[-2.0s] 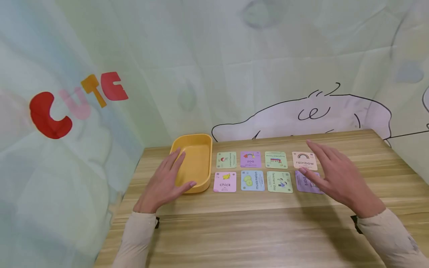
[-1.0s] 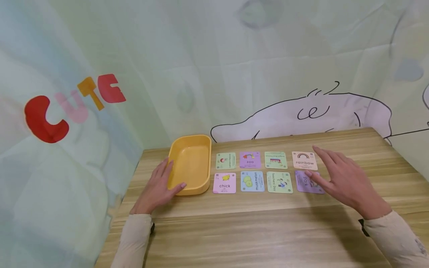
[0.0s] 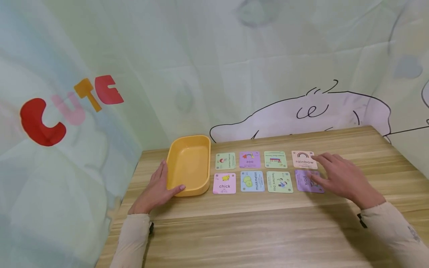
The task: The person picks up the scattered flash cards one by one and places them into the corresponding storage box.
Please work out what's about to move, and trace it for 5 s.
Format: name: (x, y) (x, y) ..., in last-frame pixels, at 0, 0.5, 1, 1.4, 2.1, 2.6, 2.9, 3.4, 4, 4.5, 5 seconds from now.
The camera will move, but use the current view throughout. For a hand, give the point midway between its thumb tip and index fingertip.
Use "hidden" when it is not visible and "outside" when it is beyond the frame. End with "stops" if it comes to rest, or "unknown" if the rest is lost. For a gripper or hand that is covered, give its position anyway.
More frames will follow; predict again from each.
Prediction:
left hand: (167, 172) (168, 172) (167, 173) (167, 173) (167, 173) (168, 172) (168, 172) (166, 168) (159, 166) (158, 168) (158, 170)
right hand: (301, 167) (300, 176) stops

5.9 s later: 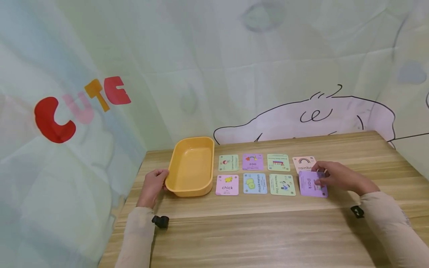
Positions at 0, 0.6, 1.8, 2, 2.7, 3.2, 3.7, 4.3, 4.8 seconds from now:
purple park flash card: (313, 184) (312, 184) (308, 172) (307, 170) (302, 167) (297, 165) (291, 163) (278, 161) (266, 161)
right hand: (303, 178) (303, 176) (301, 164) (299, 161) (295, 159) (292, 157) (286, 155) (272, 154) (260, 153)

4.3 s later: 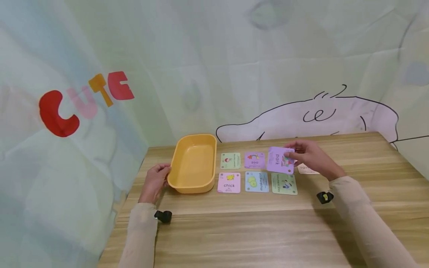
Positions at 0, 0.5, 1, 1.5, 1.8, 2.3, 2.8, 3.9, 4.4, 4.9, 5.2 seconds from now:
purple park flash card: (281, 160) (269, 160) (259, 159) (250, 160) (245, 159) (237, 161) (231, 162) (220, 164) (215, 165) (210, 165) (208, 166)
right hand: (275, 152) (263, 152) (253, 151) (244, 152) (239, 152) (231, 153) (226, 154) (214, 156) (209, 157) (205, 158) (203, 158)

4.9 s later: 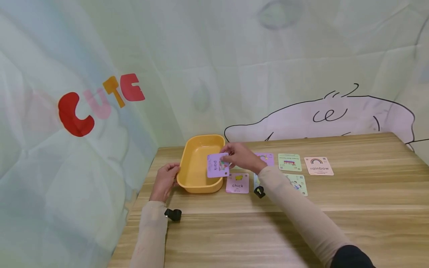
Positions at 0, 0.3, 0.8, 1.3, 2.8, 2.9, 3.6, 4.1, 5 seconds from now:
purple park flash card: (218, 165) (216, 166) (213, 165) (210, 165) (208, 164) (208, 164) (207, 173) stops
right hand: (213, 158) (211, 158) (209, 157) (205, 156) (204, 157) (204, 157) (203, 157) (203, 157) (209, 162)

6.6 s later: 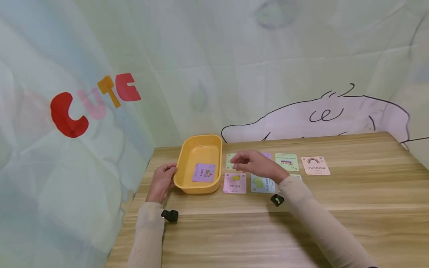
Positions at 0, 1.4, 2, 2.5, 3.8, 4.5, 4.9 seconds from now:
right hand: (224, 165) (284, 155) (299, 157) (301, 162) stops

